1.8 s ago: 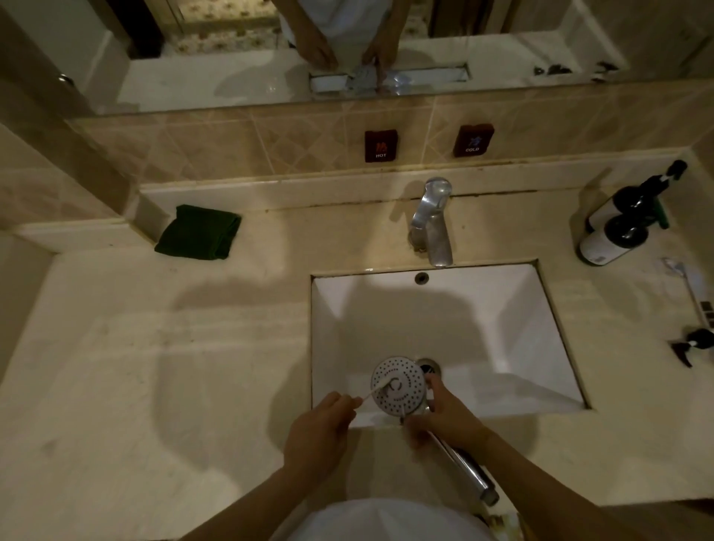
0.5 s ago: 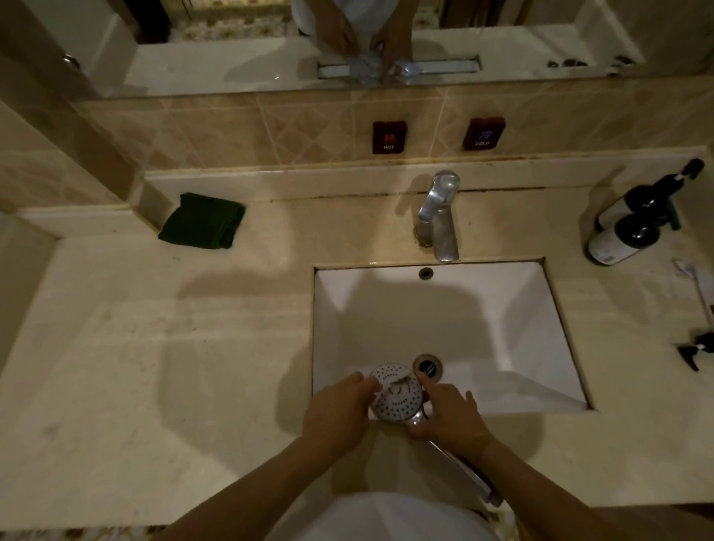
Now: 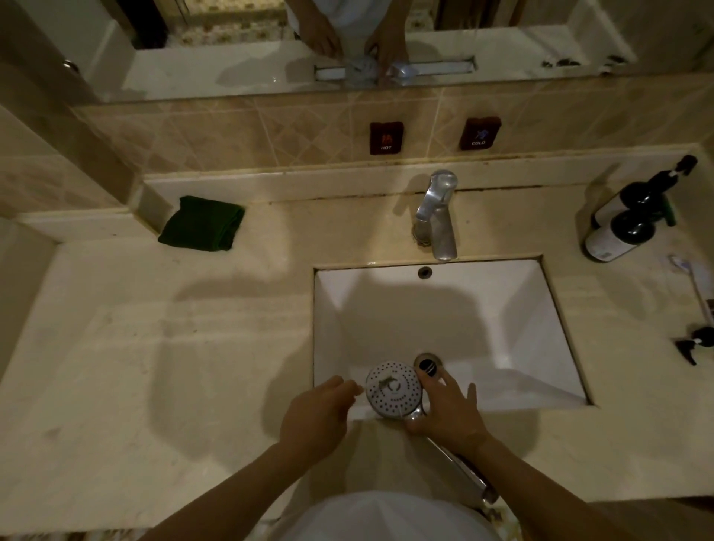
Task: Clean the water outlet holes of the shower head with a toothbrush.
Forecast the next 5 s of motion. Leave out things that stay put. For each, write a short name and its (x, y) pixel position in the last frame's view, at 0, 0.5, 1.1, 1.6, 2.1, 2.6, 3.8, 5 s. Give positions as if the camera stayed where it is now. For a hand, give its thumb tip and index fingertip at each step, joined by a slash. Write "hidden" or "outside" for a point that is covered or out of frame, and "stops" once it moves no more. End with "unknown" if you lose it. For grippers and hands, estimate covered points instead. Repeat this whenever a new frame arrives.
thin white toothbrush: (369, 387) (362, 405) (359, 399) (358, 397) (359, 402) (353, 391) (373, 386) (370, 400)
left hand: (348, 390)/(358, 379) (343, 415)/(355, 404) (339, 411)/(351, 405) (348, 420)/(358, 408) (350, 426)/(358, 415) (340, 408)/(352, 399) (360, 391)/(372, 380) (346, 401)/(360, 389)

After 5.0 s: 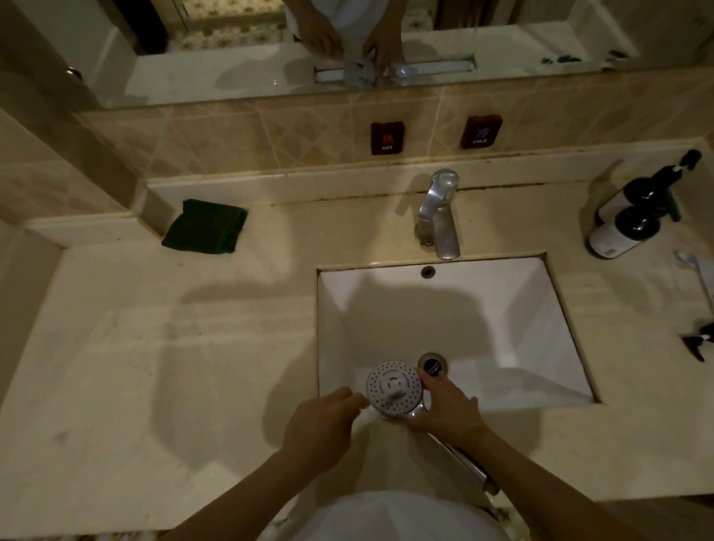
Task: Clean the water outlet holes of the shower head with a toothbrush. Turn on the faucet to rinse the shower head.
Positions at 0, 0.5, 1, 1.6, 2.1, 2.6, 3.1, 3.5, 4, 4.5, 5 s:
chrome handheld shower head: (399, 394) (398, 392) (400, 390) (403, 384) (447, 326) (453, 295) (446, 289) (440, 291) stops
thin white toothbrush: (375, 400) (361, 395) (305, 361) (258, 342) (237, 338) stops
left hand: (352, 401)/(365, 389) (347, 415)/(358, 407) (291, 380)/(297, 365) (235, 357)/(230, 362) (332, 285)/(315, 277) (459, 195)/(449, 157) (456, 188)/(450, 156) stops
right hand: (396, 412)/(412, 359) (399, 413)/(413, 359) (400, 410)/(413, 360) (404, 408)/(413, 363) (447, 355)/(458, 319) (457, 311)/(464, 299) (453, 273)/(458, 292) (445, 266)/(447, 292) (445, 268)/(446, 300) (431, 291)/(441, 300) (436, 297)/(454, 291)

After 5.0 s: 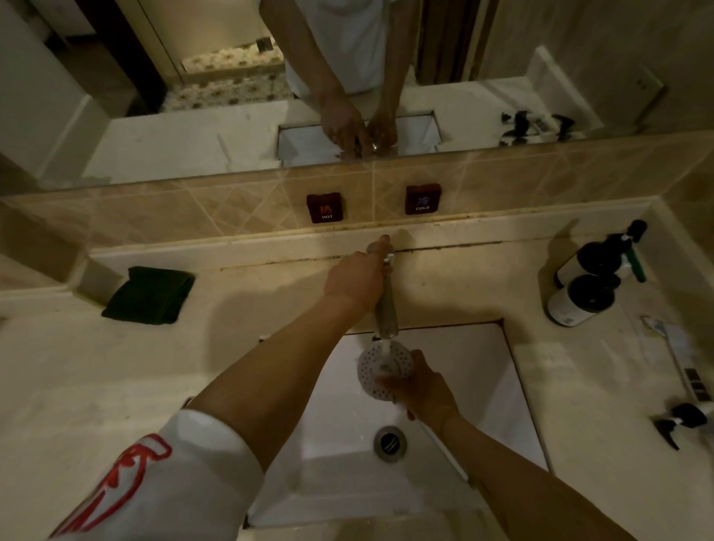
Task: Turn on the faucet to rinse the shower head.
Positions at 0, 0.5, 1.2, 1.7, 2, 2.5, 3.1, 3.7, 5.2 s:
chrome handheld shower head: (386, 373) (413, 361) (379, 365) (393, 381) (404, 371) (373, 370) (390, 384) (387, 368) (394, 380)
chrome sink faucet lever: (382, 253) (381, 253) (381, 253) (381, 253) (382, 253) (382, 253) (381, 253) (382, 252) (368, 272)
left hand: (386, 261)/(384, 232) (386, 260)/(383, 233) (387, 261)/(384, 233) (386, 261)/(383, 232) (386, 260)/(384, 232) (381, 263)/(384, 231) (384, 262)/(383, 233) (387, 261)/(383, 233) (362, 337)/(355, 328)
right hand: (378, 376)/(401, 366) (402, 353)/(414, 365) (415, 330)/(377, 359) (417, 343)/(398, 365) (430, 344)/(395, 368) (405, 338)/(365, 374) (419, 352)/(393, 377) (414, 338)/(379, 366) (421, 361)/(391, 376)

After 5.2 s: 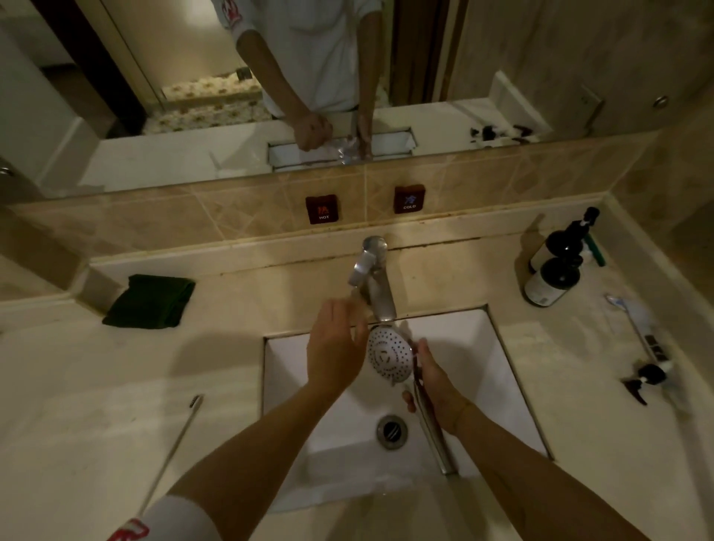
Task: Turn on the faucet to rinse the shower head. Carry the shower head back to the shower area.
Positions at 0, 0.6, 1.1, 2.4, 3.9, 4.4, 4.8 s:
chrome handheld shower head: (395, 359) (398, 362) (520, 395) hidden hidden hidden hidden
left hand: (365, 318)/(358, 310) (396, 348)/(403, 361) (510, 383)/(506, 373) unknown
right hand: (419, 339)/(392, 357) (397, 369)/(414, 348) (521, 422)/(547, 392) unknown

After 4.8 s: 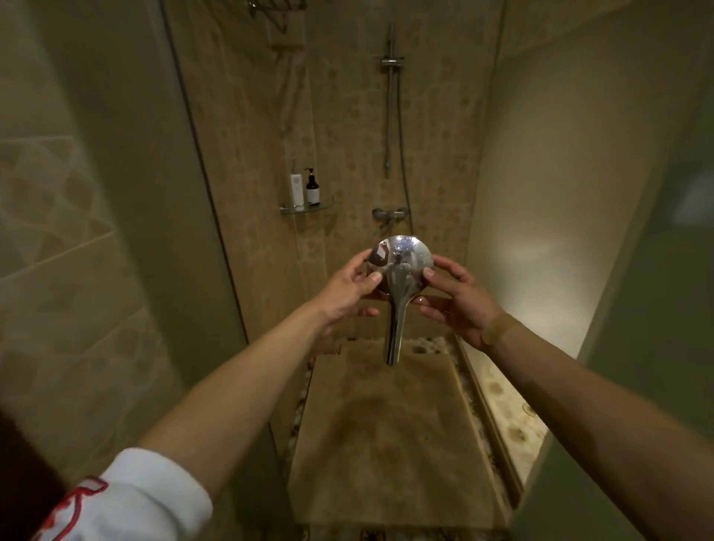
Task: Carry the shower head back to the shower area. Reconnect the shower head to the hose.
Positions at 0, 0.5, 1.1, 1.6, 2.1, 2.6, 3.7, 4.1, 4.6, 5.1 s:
chrome handheld shower head: (400, 274) (432, 201) (415, 195) (387, 177) (396, 171) (413, 153) (413, 87) (422, 74) (426, 71) (431, 76)
flexible metal shower hose: (403, 170) (403, 170) (403, 170) (403, 170) (403, 170) (403, 170) (398, 107) (405, 105) (412, 105) (418, 102)
left hand: (384, 274)/(379, 247) (422, 202)/(414, 187) (406, 196)/(403, 185) (380, 175)/(381, 168) (390, 171)/(391, 166) (408, 153)/(408, 148) (401, 82)/(400, 79) (402, 73)/(401, 75) (405, 67)/(405, 69) (422, 51)/(420, 58)
right hand: (423, 270)/(424, 255) (449, 197)/(449, 190) (426, 192)/(426, 188) (395, 174)/(395, 173) (403, 169)/(403, 170) (416, 153)/(417, 151) (413, 89)/(417, 83) (422, 76)/(426, 70) (427, 72)/(431, 65) (431, 76)/(436, 70)

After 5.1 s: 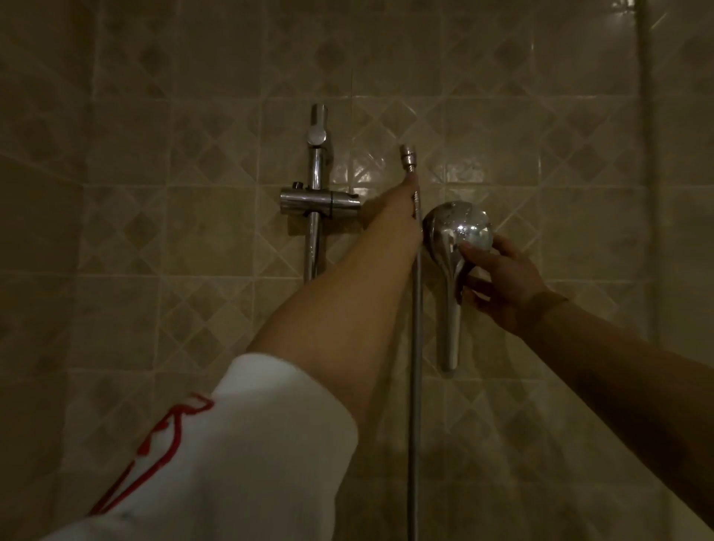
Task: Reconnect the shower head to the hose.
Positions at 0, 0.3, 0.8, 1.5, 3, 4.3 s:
chrome handheld shower head: (455, 243) (482, 270) (504, 403) outside outside outside
flexible metal shower hose: (416, 357) (431, 399) outside outside outside outside
left hand: (416, 171)/(410, 198) (426, 226)/(428, 247) (400, 471)/(411, 481) outside outside outside
right hand: (458, 244)/(469, 230) (491, 271)/(496, 259) (507, 399)/(495, 400) outside outside outside

